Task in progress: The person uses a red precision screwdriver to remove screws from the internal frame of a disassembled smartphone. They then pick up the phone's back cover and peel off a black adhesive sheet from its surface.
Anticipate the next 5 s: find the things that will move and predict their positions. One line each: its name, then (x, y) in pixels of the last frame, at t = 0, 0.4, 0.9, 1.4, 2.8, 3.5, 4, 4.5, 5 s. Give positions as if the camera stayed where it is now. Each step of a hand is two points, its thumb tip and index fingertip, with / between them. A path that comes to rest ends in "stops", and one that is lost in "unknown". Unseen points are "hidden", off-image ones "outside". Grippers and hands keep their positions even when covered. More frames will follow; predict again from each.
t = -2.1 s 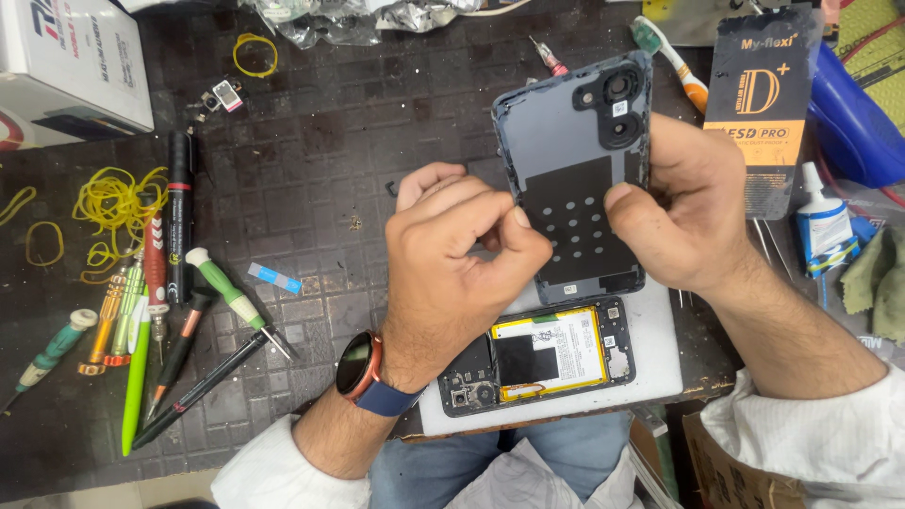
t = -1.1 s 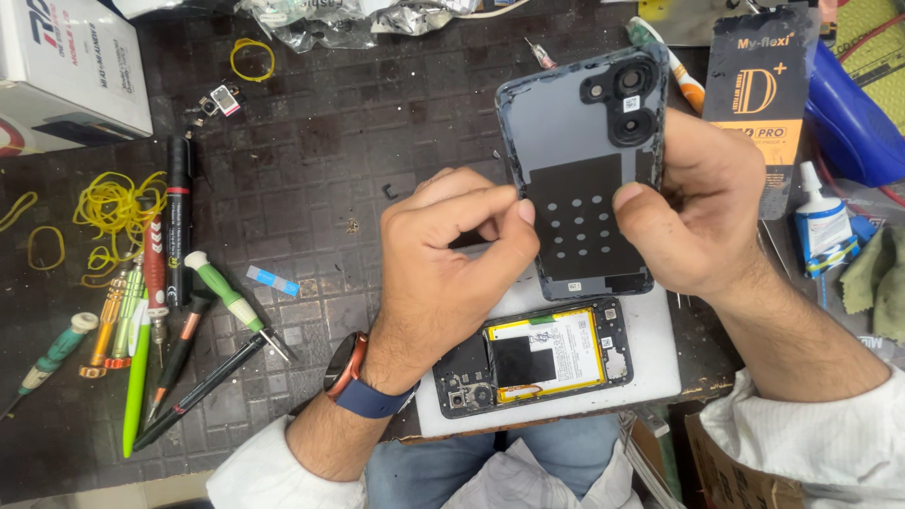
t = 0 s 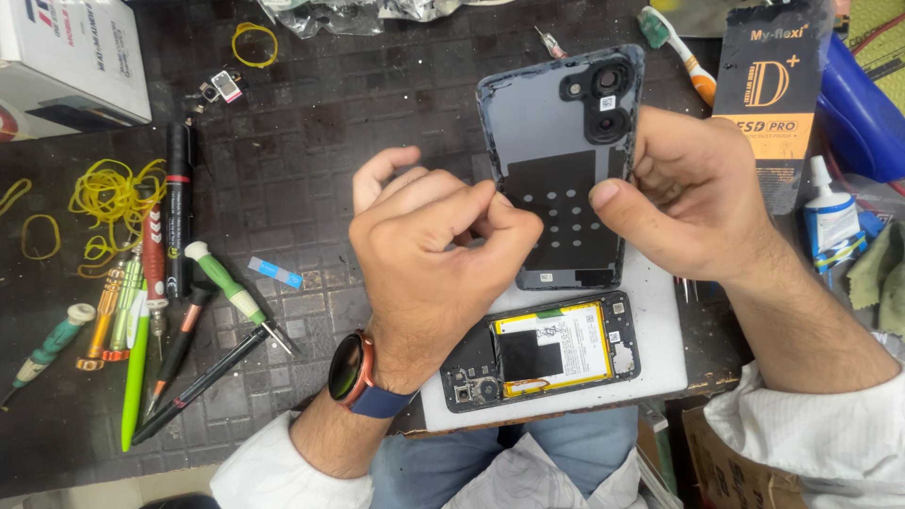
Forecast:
gray-blue phone back cover: (564, 170) (570, 158) (571, 158) (586, 191) (651, 211) (657, 226) (660, 231) (654, 226) (656, 241)
left hand: (503, 198)/(500, 214) (480, 175)/(487, 173) (501, 159)/(490, 144) (513, 167)/(497, 169) (497, 177)/(501, 174) (525, 192)/(521, 190) (517, 188)/(512, 197) (518, 195)/(507, 195) (480, 191)/(466, 182)
right hand: (603, 194)/(608, 194) (612, 179)/(628, 190) (615, 175)/(631, 186) (637, 189)/(594, 167) (666, 190)/(619, 183) (668, 211)/(622, 209) (672, 212)/(622, 209) (671, 203)/(621, 199) (675, 218)/(624, 214)

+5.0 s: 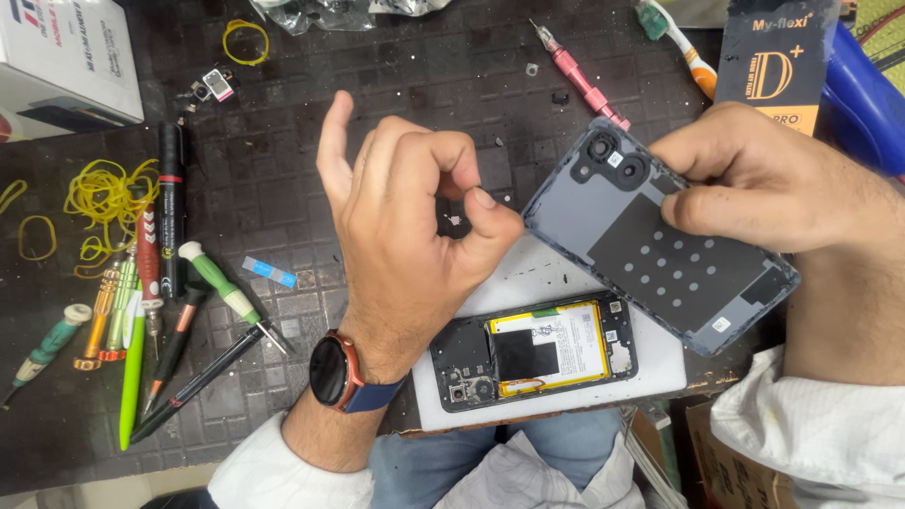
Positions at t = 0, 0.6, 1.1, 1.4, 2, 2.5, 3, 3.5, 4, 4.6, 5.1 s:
gray-blue phone back cover: (659, 235) (700, 334) (697, 345) (730, 262) (626, 129) (596, 145) (587, 150) (593, 137) (598, 142) (597, 159) (598, 161)
left hand: (480, 185)/(464, 176) (447, 175)/(444, 197) (601, 323)/(602, 282) (590, 280)/(590, 259) (552, 200)/(552, 191) (552, 214)/(544, 212) (538, 212)/(536, 203) (525, 195)/(526, 191) (552, 198)/(543, 199) (532, 203)/(523, 206) (527, 203)/(519, 214)
right hand: (679, 212)/(627, 207) (688, 326)/(689, 332) (660, 333)/(717, 292) (738, 167)/(697, 229) (692, 131)/(654, 120) (656, 168)/(619, 158) (644, 177)/(611, 171) (649, 158)/(614, 152) (661, 159)/(625, 150) (650, 186)/(616, 179) (652, 187)/(617, 180)

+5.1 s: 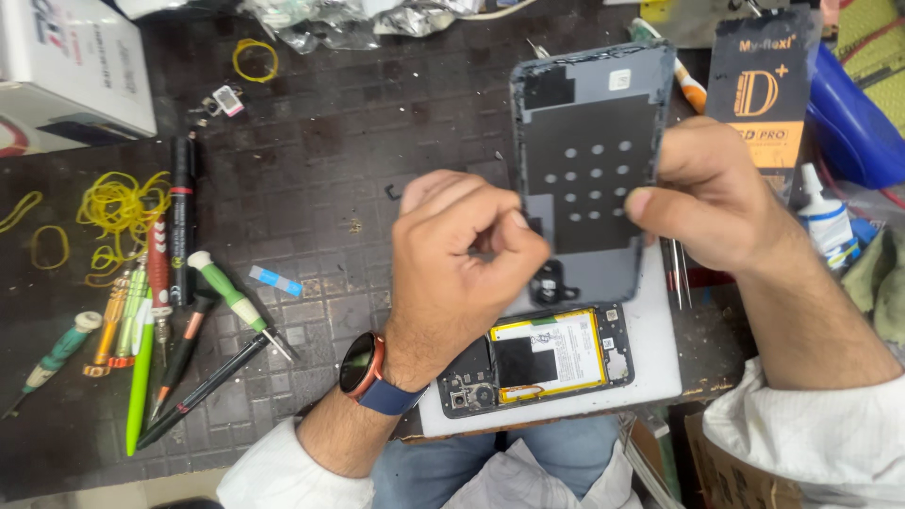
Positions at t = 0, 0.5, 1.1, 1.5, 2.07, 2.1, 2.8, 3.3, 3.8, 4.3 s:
gray-blue phone back cover: (588, 174) (603, 147) (599, 166) (626, 202) (658, 249) (656, 245) (640, 254) (653, 278) (657, 269) (657, 252)
left hand: (519, 215)/(512, 225) (541, 218)/(518, 246) (543, 232)/(522, 248) (542, 251)/(529, 260) (565, 280)/(556, 290) (565, 279)/(557, 287) (560, 267)/(543, 282) (557, 256)/(536, 274) (555, 282)/(542, 294) (521, 256)/(522, 275)
right hand: (640, 197)/(607, 191) (655, 177)/(616, 164) (659, 193)/(620, 181) (668, 238)/(625, 225) (683, 295)/(648, 259) (684, 289)/(644, 249) (675, 231)/(584, 154) (669, 240)/(566, 178) (689, 240)/(584, 183) (703, 221)/(607, 165)

